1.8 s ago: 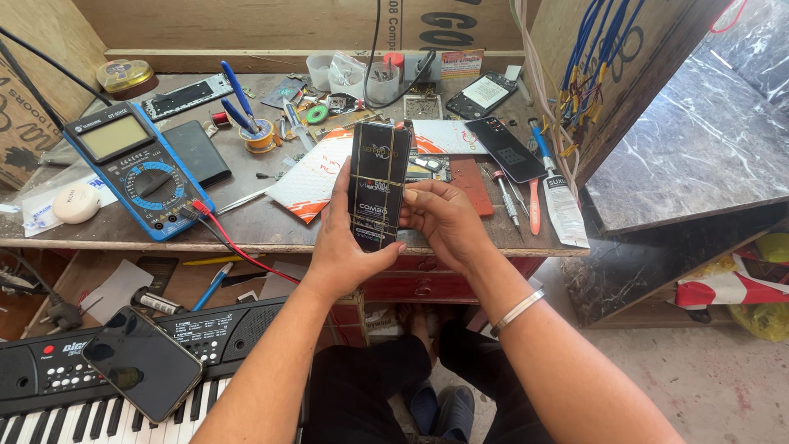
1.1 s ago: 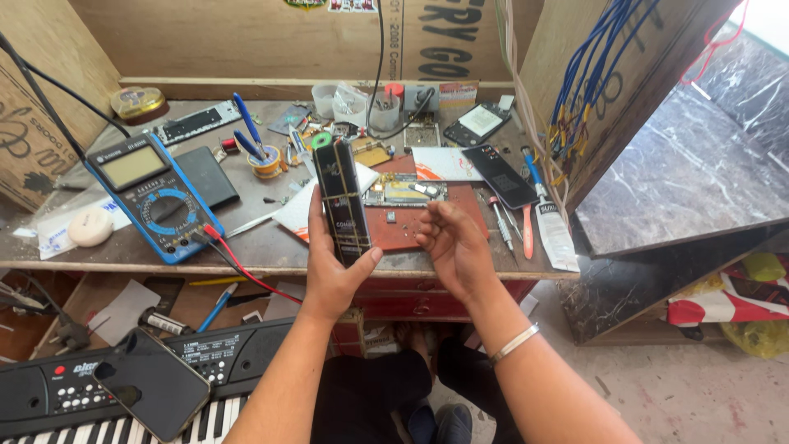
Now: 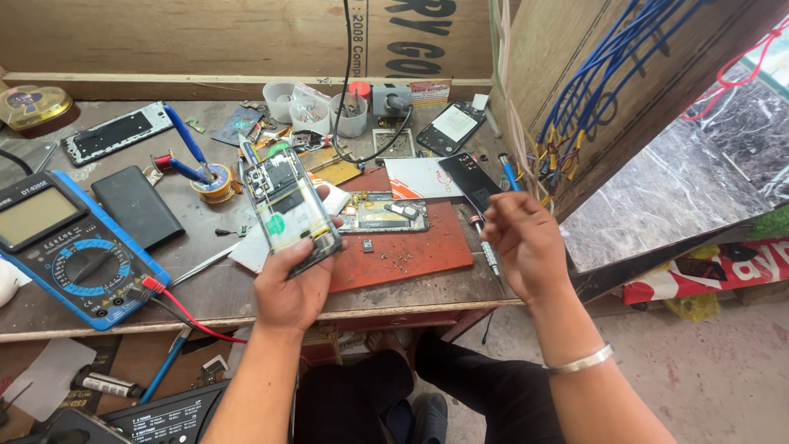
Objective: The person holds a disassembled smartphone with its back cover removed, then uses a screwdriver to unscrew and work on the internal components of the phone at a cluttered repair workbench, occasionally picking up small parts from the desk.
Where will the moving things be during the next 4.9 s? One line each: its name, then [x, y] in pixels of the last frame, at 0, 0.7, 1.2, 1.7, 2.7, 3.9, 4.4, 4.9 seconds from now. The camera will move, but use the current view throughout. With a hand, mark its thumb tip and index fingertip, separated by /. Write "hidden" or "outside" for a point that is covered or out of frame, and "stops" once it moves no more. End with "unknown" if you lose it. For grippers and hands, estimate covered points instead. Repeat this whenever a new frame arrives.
smartphone with back cover removed: [291, 210] [318, 218] [310, 222] [313, 220] [319, 218] [310, 217] stops
silver precision screwdriver with pink cap: [488, 254] [476, 241] [427, 234] [392, 234] [440, 223] [462, 216] [430, 250] [445, 238]
left hand: [303, 246]/[303, 186] [312, 240]/[316, 188] [257, 216]/[319, 187] [258, 212]/[320, 185] [272, 206]/[329, 187] [266, 205]/[320, 182] stops
right hand: [506, 200]/[497, 201] [483, 259]/[491, 231] [428, 250]/[417, 226] [404, 244]/[392, 218] [437, 226]/[455, 205] [450, 218]/[461, 197] [423, 255]/[430, 227] [438, 243]/[467, 208]

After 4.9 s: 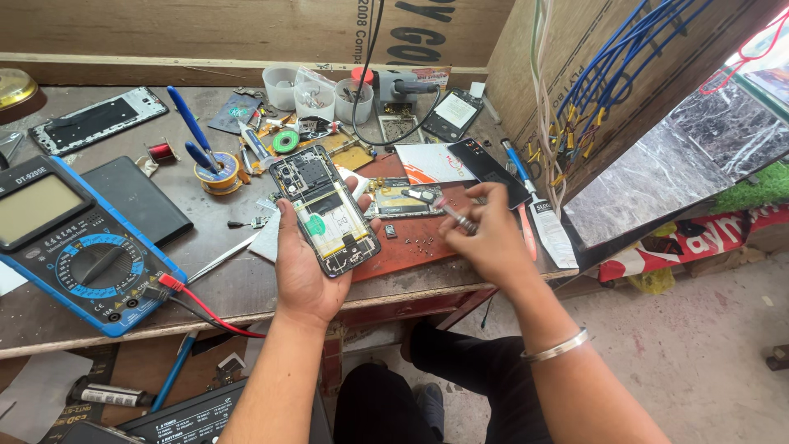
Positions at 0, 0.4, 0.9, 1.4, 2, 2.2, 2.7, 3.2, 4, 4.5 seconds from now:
silver precision screwdriver with pink cap: [462, 221] [494, 203] [563, 186] [492, 216] [407, 245] [410, 244] [395, 250] [386, 255] [406, 210] [379, 243]
left hand: [277, 199]/[326, 173] [276, 200]/[333, 173] [273, 204]/[330, 171] [296, 209]/[337, 175] [306, 207]/[346, 175] [305, 208]/[346, 176] [307, 207]/[347, 175] [307, 206]/[349, 174] [304, 204]/[347, 171] [307, 207]/[345, 178]
right hand: [445, 229]/[472, 193] [474, 217]/[502, 187] [533, 199]/[562, 182] [459, 227]/[490, 207] [372, 252]/[405, 223] [379, 249]/[409, 228] [366, 253]/[395, 239] [364, 248]/[395, 244] [402, 225]/[456, 162] [360, 253]/[351, 197]

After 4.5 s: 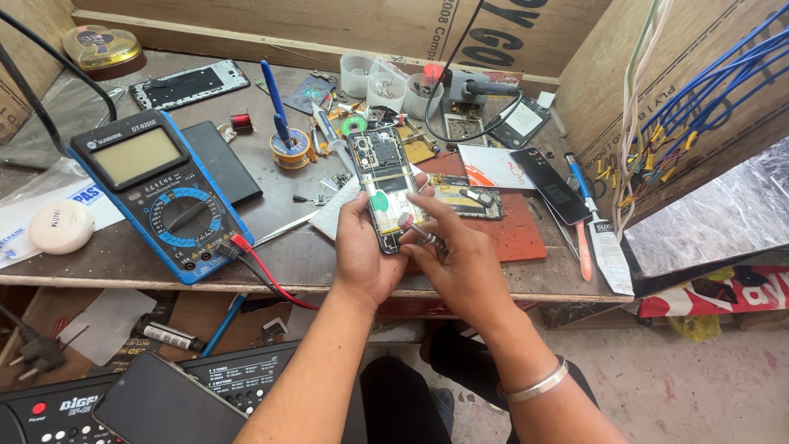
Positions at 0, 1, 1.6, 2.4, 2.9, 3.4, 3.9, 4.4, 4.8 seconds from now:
silver precision screwdriver with pink cap: [430, 238] [434, 234] [431, 234] [439, 215] [459, 209] [456, 209] [455, 208] [444, 213] [436, 210]
right hand: [408, 245]/[411, 189] [417, 240]/[443, 228] [410, 238]/[440, 224] [434, 230]/[442, 202] [447, 215]/[500, 169] [444, 217]/[495, 172] [442, 215]/[494, 169] [429, 225]/[476, 175] [429, 221]/[447, 200]

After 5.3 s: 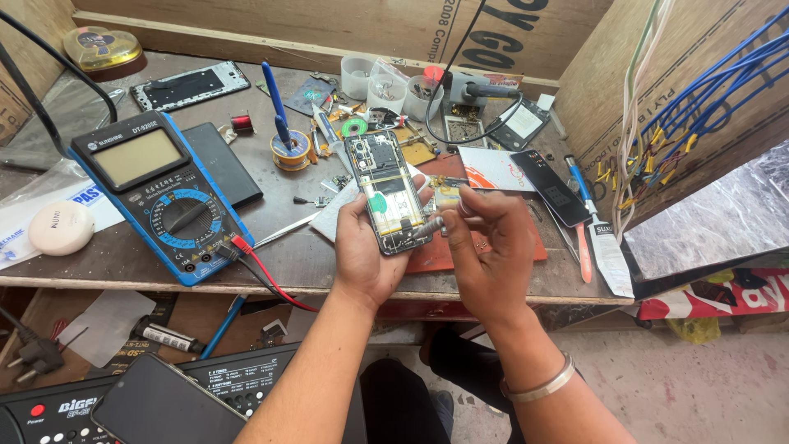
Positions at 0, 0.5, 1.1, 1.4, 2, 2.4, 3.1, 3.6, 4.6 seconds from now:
smartphone with back cover removed: [387, 191] [387, 192] [385, 192] [384, 193] [377, 193] [382, 194] [395, 196] [405, 207] [426, 234]
silver precision screwdriver with pink cap: [438, 223] [439, 220] [434, 230] [457, 219] [513, 231] [498, 230] [481, 230] [477, 233] [471, 209]
left hand: [362, 196]/[402, 171] [364, 195]/[404, 169] [361, 197]/[401, 172] [359, 195]/[399, 172] [354, 195]/[392, 168] [357, 195]/[395, 169] [367, 196]/[411, 172] [375, 204]/[420, 171] [403, 205]/[444, 191]
right hand: [446, 216]/[465, 195] [454, 211]/[470, 189] [441, 214]/[466, 201] [471, 213]/[496, 180] [490, 246]/[499, 201] [479, 244]/[496, 199] [448, 234]/[485, 198] [445, 229]/[478, 205] [440, 204]/[471, 189]

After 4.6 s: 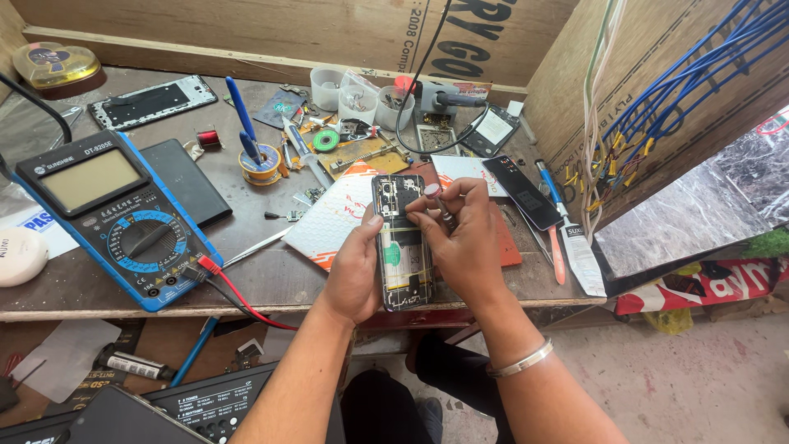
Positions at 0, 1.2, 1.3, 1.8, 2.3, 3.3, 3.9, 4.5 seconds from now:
silver precision screwdriver with pink cap: [446, 216] [460, 186] [458, 186] [458, 184] [457, 185] [430, 187] [432, 190] [445, 177]
right hand: [416, 212]/[446, 196] [459, 184]/[514, 149] [457, 186]/[510, 149] [451, 184]/[501, 149] [447, 186]/[498, 152] [447, 181]/[464, 160] [443, 169]/[462, 156] [424, 194]/[469, 147]

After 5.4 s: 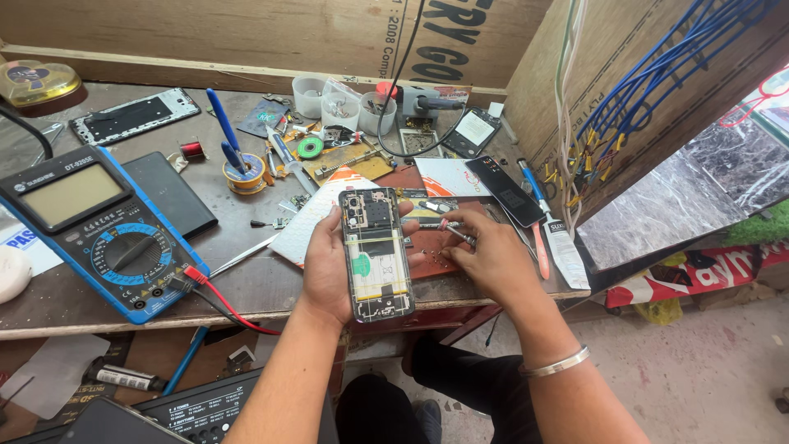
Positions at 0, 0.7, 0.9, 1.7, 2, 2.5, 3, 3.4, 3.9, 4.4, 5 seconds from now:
silver precision screwdriver with pink cap: [462, 236] [449, 200] [440, 197] [431, 201] [433, 201] [450, 170] [447, 173] [447, 173] [444, 173] [427, 184] [430, 179]
left hand: [336, 204]/[388, 192] [354, 209]/[407, 202] [356, 208]/[410, 205] [362, 211]/[411, 201] [358, 210]/[409, 203] [356, 211]/[408, 204] [356, 212]/[405, 205] [358, 209]/[406, 203] [358, 210]/[407, 204] [359, 211]/[412, 208] [360, 212]/[411, 208]
right hand: [450, 251]/[446, 220] [426, 204]/[458, 180] [416, 199]/[446, 178] [407, 204]/[429, 187] [412, 205]/[432, 194] [456, 174]/[509, 126] [447, 178]/[492, 136] [446, 177]/[488, 137] [445, 177]/[488, 135] [420, 173]/[450, 155] [430, 169]/[457, 151]

